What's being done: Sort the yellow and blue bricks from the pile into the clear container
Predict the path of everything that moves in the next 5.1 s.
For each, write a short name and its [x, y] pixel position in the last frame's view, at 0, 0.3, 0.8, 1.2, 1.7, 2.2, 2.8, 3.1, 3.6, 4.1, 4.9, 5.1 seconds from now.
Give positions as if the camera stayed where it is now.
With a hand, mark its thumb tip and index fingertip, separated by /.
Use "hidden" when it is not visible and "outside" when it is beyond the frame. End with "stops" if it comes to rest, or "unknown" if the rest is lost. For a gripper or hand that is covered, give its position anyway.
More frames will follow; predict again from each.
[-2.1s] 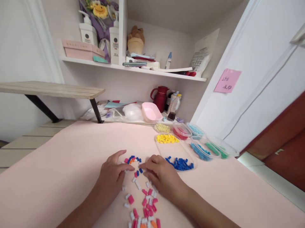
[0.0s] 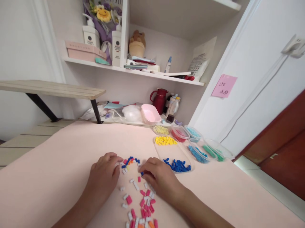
small blue brick: [142, 174] [159, 159] hidden hidden hidden hidden hidden hidden hidden hidden hidden hidden
small blue brick: [124, 167] [124, 167] [124, 167] [124, 167] [124, 167] [124, 167] [139, 175] [140, 175] [170, 149] hidden hidden hidden
small blue brick: hidden hidden hidden hidden hidden hidden hidden hidden [132, 163] [132, 163] [133, 169] [134, 170]
left hand: [116, 165]/[123, 162] [115, 164]/[121, 161] [115, 166]/[120, 162] [117, 167]/[124, 167] [126, 175]/[130, 174] [128, 165]/[127, 177] [133, 175]/[140, 182] [127, 164]/[130, 173] [127, 161]/[127, 167] [123, 161]/[128, 158] [120, 171]/[133, 168] [121, 170]/[133, 169]
right hand: [146, 175]/[138, 174] [163, 160]/[158, 160] [171, 159]/[161, 156] [150, 180]/[139, 180] [148, 172]/[138, 171] [147, 178]/[137, 178] [147, 172]/[138, 171] [146, 173]/[137, 175] [172, 151]/[167, 151] [169, 156]/[159, 153] [146, 170]/[138, 161] [148, 169]/[139, 165]

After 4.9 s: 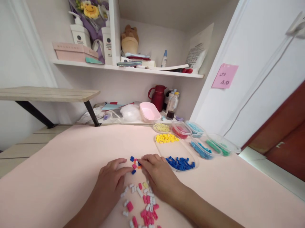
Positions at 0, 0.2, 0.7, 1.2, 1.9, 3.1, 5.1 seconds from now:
small blue brick: [139, 163] [142, 167] [145, 172] [144, 176] [158, 156] hidden hidden
small blue brick: [133, 172] [134, 173] [138, 178] [137, 180] [137, 180] hidden hidden
left hand: [120, 175]/[133, 171] [120, 174]/[133, 172] [122, 179]/[136, 179] [122, 178]/[136, 178] [123, 176]/[135, 176] [125, 184]/[142, 179] [117, 165]/[125, 164]
right hand: [147, 172]/[137, 163] [149, 171]/[139, 167] [151, 174]/[140, 165] [152, 175]/[146, 175] [162, 158]/[158, 159] [151, 180]/[141, 184] [180, 152]/[170, 152]

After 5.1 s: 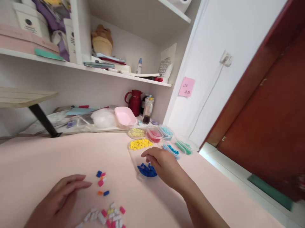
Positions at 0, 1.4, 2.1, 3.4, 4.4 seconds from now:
left hand: [78, 187]/[90, 184] [80, 199]/[100, 183] [81, 191]/[94, 189] [84, 203]/[101, 203] [87, 211]/[106, 214]
right hand: [151, 159]/[142, 160] [119, 194]/[98, 178] [139, 164]/[128, 160] [111, 194]/[102, 199] [118, 199]/[105, 205]

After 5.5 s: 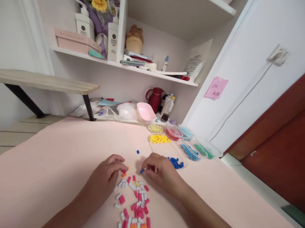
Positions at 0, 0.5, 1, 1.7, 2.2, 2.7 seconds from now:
left hand: [116, 169]/[126, 174] [117, 166]/[124, 171] [116, 162]/[121, 168] [114, 162]/[121, 167] [111, 165]/[120, 168] [112, 164]/[120, 167]
right hand: [148, 171]/[143, 170] [172, 149]/[166, 148] [165, 144]/[161, 144] [162, 151]/[159, 152] [150, 149]/[145, 151] [139, 153]/[136, 155]

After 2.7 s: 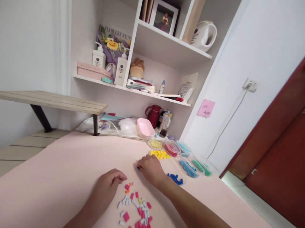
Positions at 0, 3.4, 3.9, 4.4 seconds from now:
right hand: [142, 169]/[139, 171] [186, 191]/[187, 193] [186, 190]/[186, 192] [190, 174]/[186, 177]

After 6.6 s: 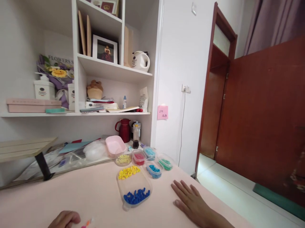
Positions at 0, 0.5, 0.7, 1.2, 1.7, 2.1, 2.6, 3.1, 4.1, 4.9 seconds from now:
pile of pink, white and orange bricks: [87, 224] [87, 224] [87, 224] [87, 224] [87, 224] [87, 224] [87, 224] [87, 224] [87, 224] outside
right hand: [176, 203]/[171, 186] [169, 192]/[165, 179] [169, 191]/[165, 178] [166, 186]/[160, 176] [153, 188]/[147, 186] [157, 191]/[152, 191] [135, 164]/[130, 158] [121, 164]/[122, 159] outside/[119, 227] outside/[97, 218]

